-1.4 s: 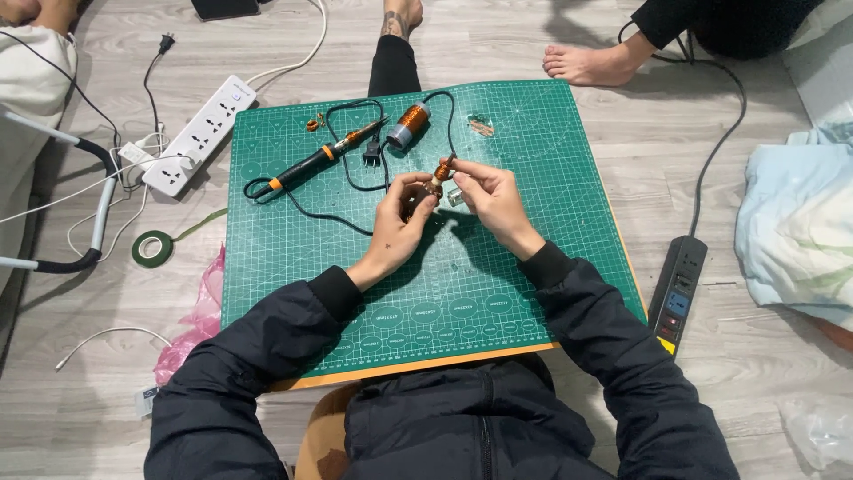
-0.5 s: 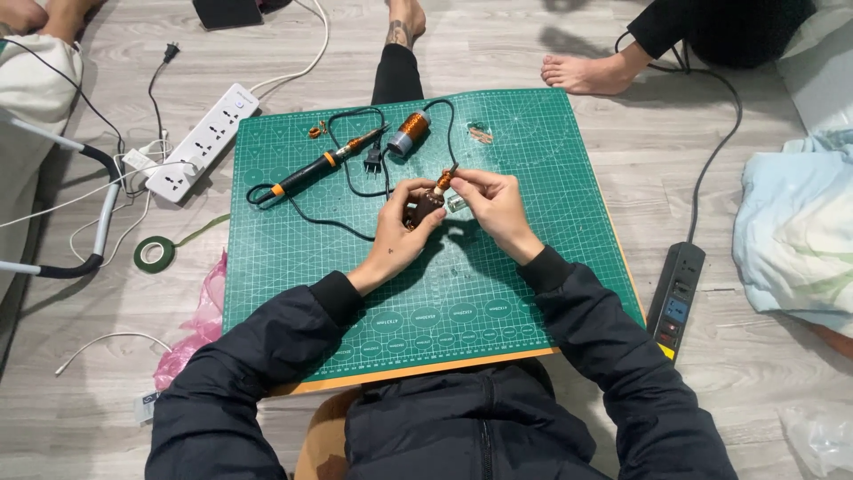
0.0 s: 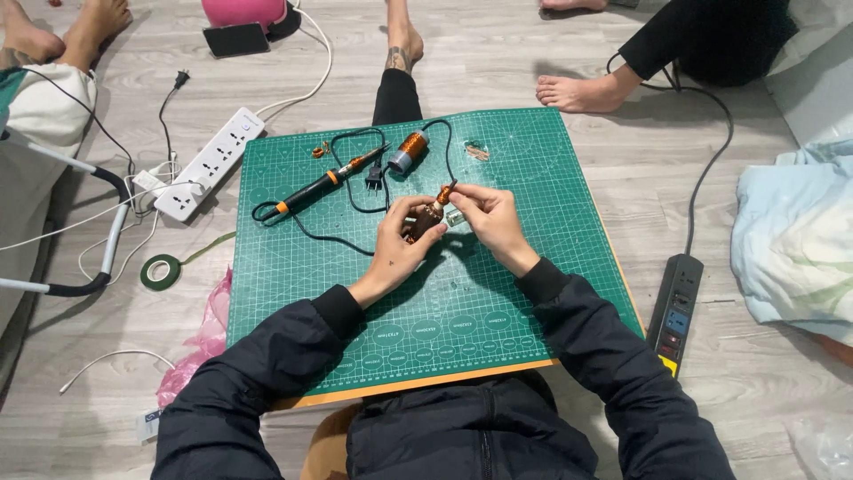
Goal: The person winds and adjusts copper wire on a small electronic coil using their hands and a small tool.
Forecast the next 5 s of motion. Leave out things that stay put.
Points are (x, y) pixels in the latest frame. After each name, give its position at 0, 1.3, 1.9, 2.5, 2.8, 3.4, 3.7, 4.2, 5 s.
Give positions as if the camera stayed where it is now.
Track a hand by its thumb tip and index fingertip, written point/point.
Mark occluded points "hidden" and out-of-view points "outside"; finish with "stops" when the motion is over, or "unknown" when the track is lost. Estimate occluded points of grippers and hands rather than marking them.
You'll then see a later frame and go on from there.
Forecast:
brown component with copper coils: (429, 215) (428, 208) (434, 210) (435, 212) (433, 213) (428, 215) (427, 217) (402, 200) (343, 174)
left hand: (443, 224)/(435, 199) (421, 209)/(432, 197) (433, 217)/(436, 200) (435, 214)/(442, 199) (436, 220)/(435, 200) (438, 222)/(431, 187) (434, 223)/(437, 189) (404, 197)/(394, 162) (337, 161)/(318, 139)
right hand: (455, 196)/(447, 183) (454, 194)/(443, 186) (453, 194)/(445, 184) (451, 196)/(445, 188) (450, 197)/(441, 188) (450, 197)/(440, 185) (445, 202)/(438, 197) (430, 221)/(428, 230) (468, 192)/(466, 207)

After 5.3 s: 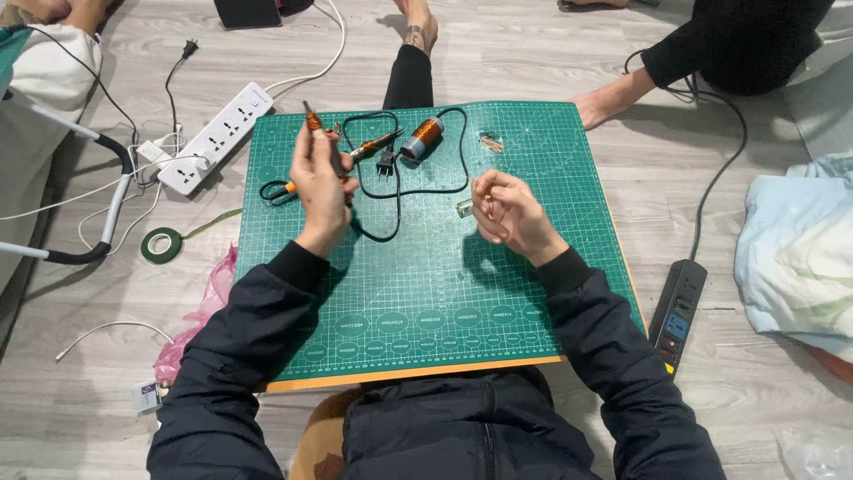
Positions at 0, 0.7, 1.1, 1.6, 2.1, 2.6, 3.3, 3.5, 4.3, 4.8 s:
brown component with copper coils: (329, 149) (273, 122) (247, 134) (247, 128) (393, 188) (428, 217) (429, 215) (425, 215) (430, 219) (446, 238)
left hand: (316, 135)/(313, 114) (264, 111)/(264, 91) (230, 118)/(238, 109) (233, 114)/(241, 103) (402, 178)/(407, 172) (437, 216)/(446, 200) (438, 217)/(444, 194) (436, 216)/(440, 191) (441, 218)/(449, 196) (459, 243)/(466, 220)
right hand: (493, 188)/(478, 189) (503, 177)/(485, 175) (567, 157)/(539, 162) (622, 139)/(606, 156) (602, 129)/(624, 113) (458, 207)/(462, 187) (445, 210)/(451, 199) (451, 215)/(449, 200) (455, 207)/(451, 202) (464, 209)/(467, 207)

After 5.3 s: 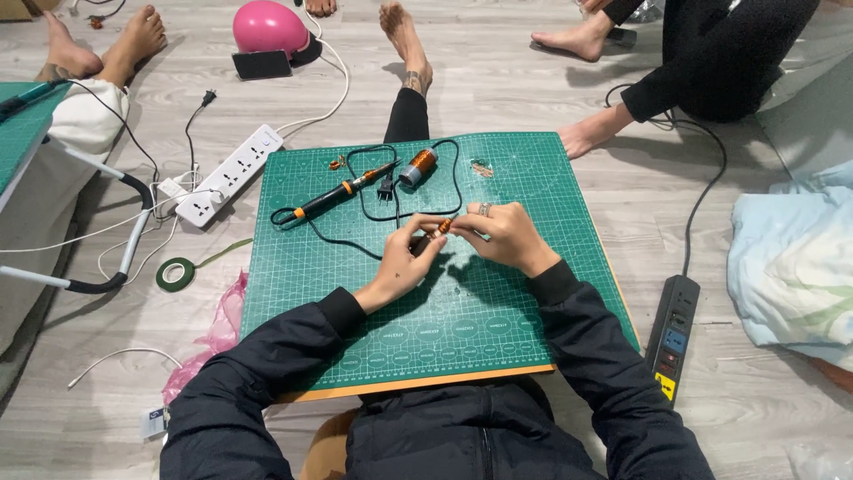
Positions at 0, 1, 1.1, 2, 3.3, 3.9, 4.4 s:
brown component with copper coils: (431, 237) (442, 253) (442, 251) (439, 247) (430, 232) (439, 247) (420, 225)
left hand: (442, 238)/(445, 223) (454, 258)/(454, 218) (457, 258)/(459, 222) (453, 251)/(458, 233) (442, 234)/(445, 217) (454, 251)/(458, 233) (427, 221)/(431, 205)
right hand: (451, 224)/(456, 228) (458, 222)/(463, 221) (457, 221)/(464, 221) (459, 224)/(458, 220) (463, 211)/(455, 209) (458, 218)/(470, 220) (459, 210)/(454, 219)

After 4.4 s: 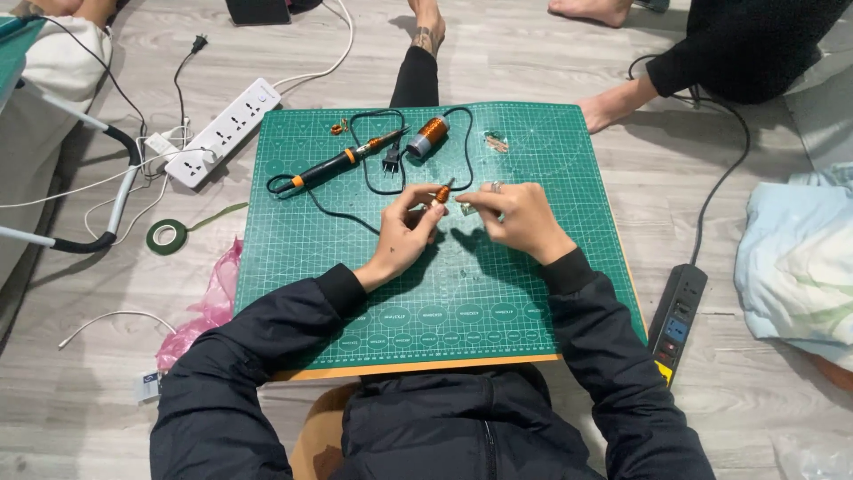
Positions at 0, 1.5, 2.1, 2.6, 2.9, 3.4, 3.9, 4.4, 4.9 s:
brown component with copper coils: (431, 208) (447, 229) (420, 203) (433, 215) (458, 238) (440, 218) (441, 217) (459, 239) (444, 219)
left hand: (438, 204)/(443, 188) (458, 229)/(465, 210) (429, 198)/(431, 179) (442, 213)/(447, 188) (466, 248)/(461, 192) (454, 220)/(458, 201) (448, 213)/(455, 195) (468, 248)/(473, 207) (456, 224)/(461, 204)
right hand: (475, 196)/(468, 204) (468, 195)/(471, 197) (474, 202)/(465, 207) (477, 205)/(464, 208) (470, 203)/(472, 203) (469, 203)/(479, 210) (483, 194)/(471, 201) (471, 204)/(486, 205) (474, 202)/(487, 206)

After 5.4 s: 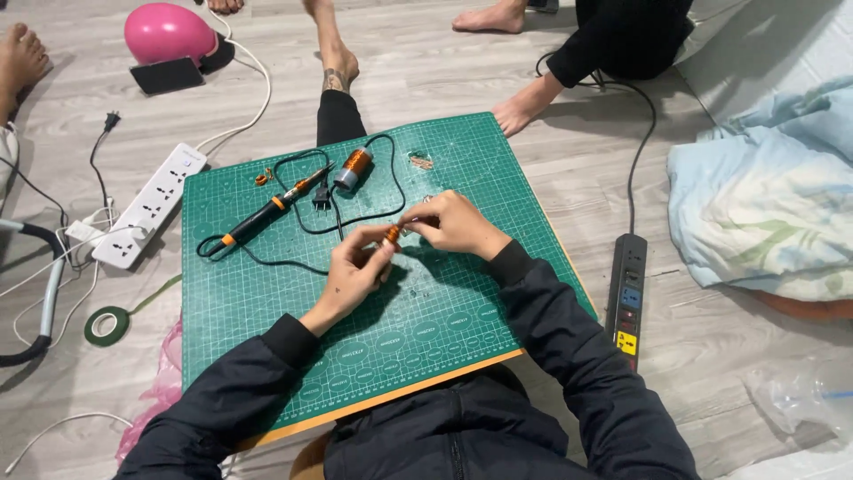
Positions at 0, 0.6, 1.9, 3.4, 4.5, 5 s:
brown component with copper coils: (381, 245) (400, 259) (397, 259) (384, 259) stops
left hand: (388, 243)/(391, 226) (409, 267)/(408, 237) (407, 267)/(404, 232) (399, 262)/(399, 241) (398, 262)/(400, 242) (403, 267)/(403, 246)
right hand: (408, 224)/(402, 227) (403, 230)/(420, 224) (399, 230)/(411, 227) (389, 226)/(401, 224) (394, 220)/(394, 215) (392, 218)/(396, 218)

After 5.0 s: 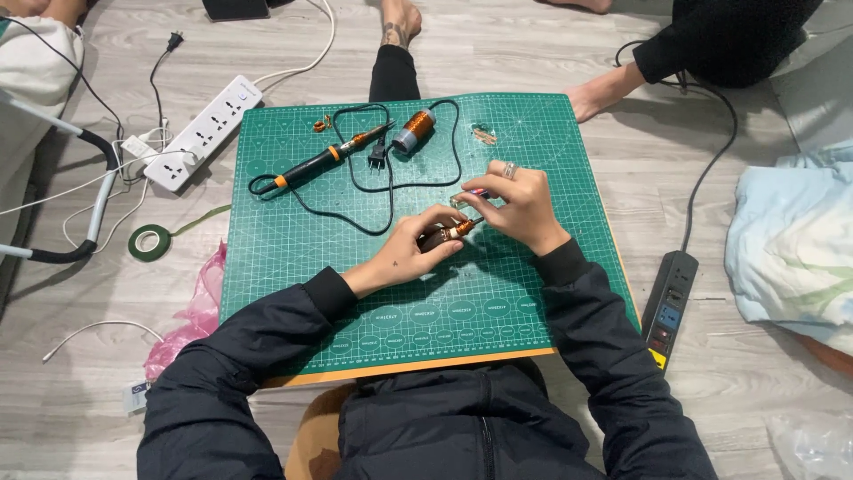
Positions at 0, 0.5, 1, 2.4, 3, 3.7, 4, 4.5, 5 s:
brown component with copper coils: (445, 235) (446, 235) (446, 234) (447, 236) (455, 240) (422, 206) (414, 201) (432, 220) (450, 243)
left hand: (459, 242)/(463, 220) (457, 239)/(463, 219) (456, 241)/(462, 219) (463, 241)/(470, 218) (469, 248)/(475, 227) (434, 204)/(433, 186) (425, 200)/(423, 179) (440, 217)/(446, 201) (456, 250)/(461, 211)
right hand: (460, 189)/(464, 190) (466, 186)/(466, 182) (476, 176)/(484, 174) (469, 211)/(468, 209) (466, 202)/(484, 202) (462, 196)/(483, 204) (463, 199)/(466, 204) (464, 207)/(461, 212) (458, 207)/(478, 205)

